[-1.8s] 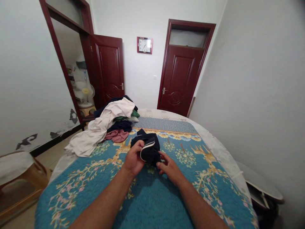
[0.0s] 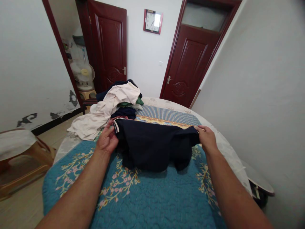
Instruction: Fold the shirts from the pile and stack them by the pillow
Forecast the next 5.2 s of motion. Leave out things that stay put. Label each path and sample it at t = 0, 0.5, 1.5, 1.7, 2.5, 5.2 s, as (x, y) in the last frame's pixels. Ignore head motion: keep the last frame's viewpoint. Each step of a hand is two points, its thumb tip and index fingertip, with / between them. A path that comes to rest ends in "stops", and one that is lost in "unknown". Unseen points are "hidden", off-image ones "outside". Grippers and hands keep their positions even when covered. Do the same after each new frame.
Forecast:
navy polo shirt with white trim: (153, 146) (151, 146) (155, 138) (156, 139) (167, 131) (159, 150)
left hand: (116, 127)/(113, 122) (128, 133)/(127, 131) (142, 139)/(139, 136) (140, 134)/(137, 136) (133, 130)/(132, 132) (141, 123)/(139, 121)
right hand: (196, 127)/(195, 125) (160, 155)/(157, 153) (171, 145)/(168, 146) (174, 142)/(173, 144) (211, 133)/(212, 133) (216, 137)/(215, 134)

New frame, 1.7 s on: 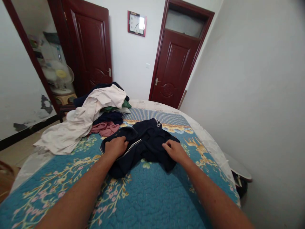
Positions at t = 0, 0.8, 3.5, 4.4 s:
navy polo shirt with white trim: (144, 145) (155, 135) (148, 156) (147, 151)
left hand: (127, 141)/(125, 143) (120, 137)/(119, 139) (129, 128)/(126, 126) (139, 106)/(137, 103)
right hand: (164, 145)/(163, 147) (198, 132)/(199, 132) (203, 135)/(202, 133) (172, 118)/(172, 118)

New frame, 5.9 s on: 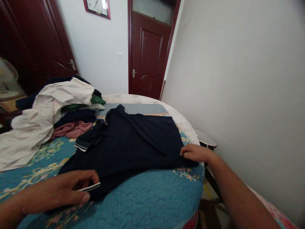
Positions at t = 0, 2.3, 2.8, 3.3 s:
navy polo shirt with white trim: (131, 144) (135, 142) (133, 138) (132, 134)
left hand: (86, 198)/(95, 189) (102, 106)/(104, 104) unknown
right hand: (185, 154)/(181, 157) (165, 104)/(166, 100) unknown

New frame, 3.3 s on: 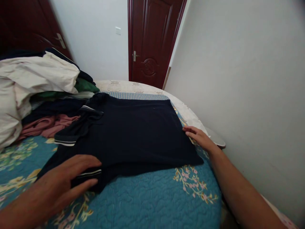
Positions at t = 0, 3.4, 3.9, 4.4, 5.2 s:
navy polo shirt with white trim: (131, 135) (130, 144) stops
right hand: (187, 134)/(183, 128) (182, 122)/(184, 124) stops

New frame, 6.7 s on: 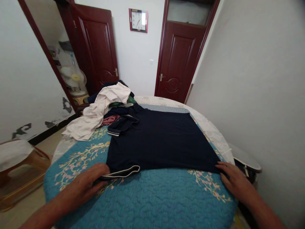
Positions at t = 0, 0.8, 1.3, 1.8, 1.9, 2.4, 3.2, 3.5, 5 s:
navy polo shirt with white trim: (156, 140) (158, 135) (156, 129) (157, 130) (158, 130) (158, 131) (158, 132) (159, 131) (154, 128)
left hand: (107, 181)/(109, 180) (121, 138)/(122, 130) (133, 123)/(131, 120) unknown
right hand: (222, 174)/(216, 168) (217, 163)/(215, 161) (204, 137)/(203, 138) (204, 135)/(203, 137) (204, 137)/(203, 139) (209, 140)/(210, 142) (208, 142)/(210, 144) (208, 141)/(209, 142) (212, 136)/(210, 136)

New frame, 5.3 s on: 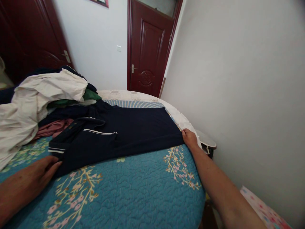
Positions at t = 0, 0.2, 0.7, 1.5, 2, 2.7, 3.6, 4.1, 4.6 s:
navy polo shirt with white trim: (126, 131) (125, 133) (130, 135) (130, 135) (127, 146) (126, 149) (130, 150) (130, 151) (127, 155)
right hand: (182, 131)/(181, 132) (185, 133)/(184, 132) (184, 149)/(177, 144) (185, 150)/(180, 147) (191, 160)/(185, 156) (190, 158)/(184, 156) (167, 116)/(165, 110) (169, 114)/(169, 113) (175, 122)/(173, 121)

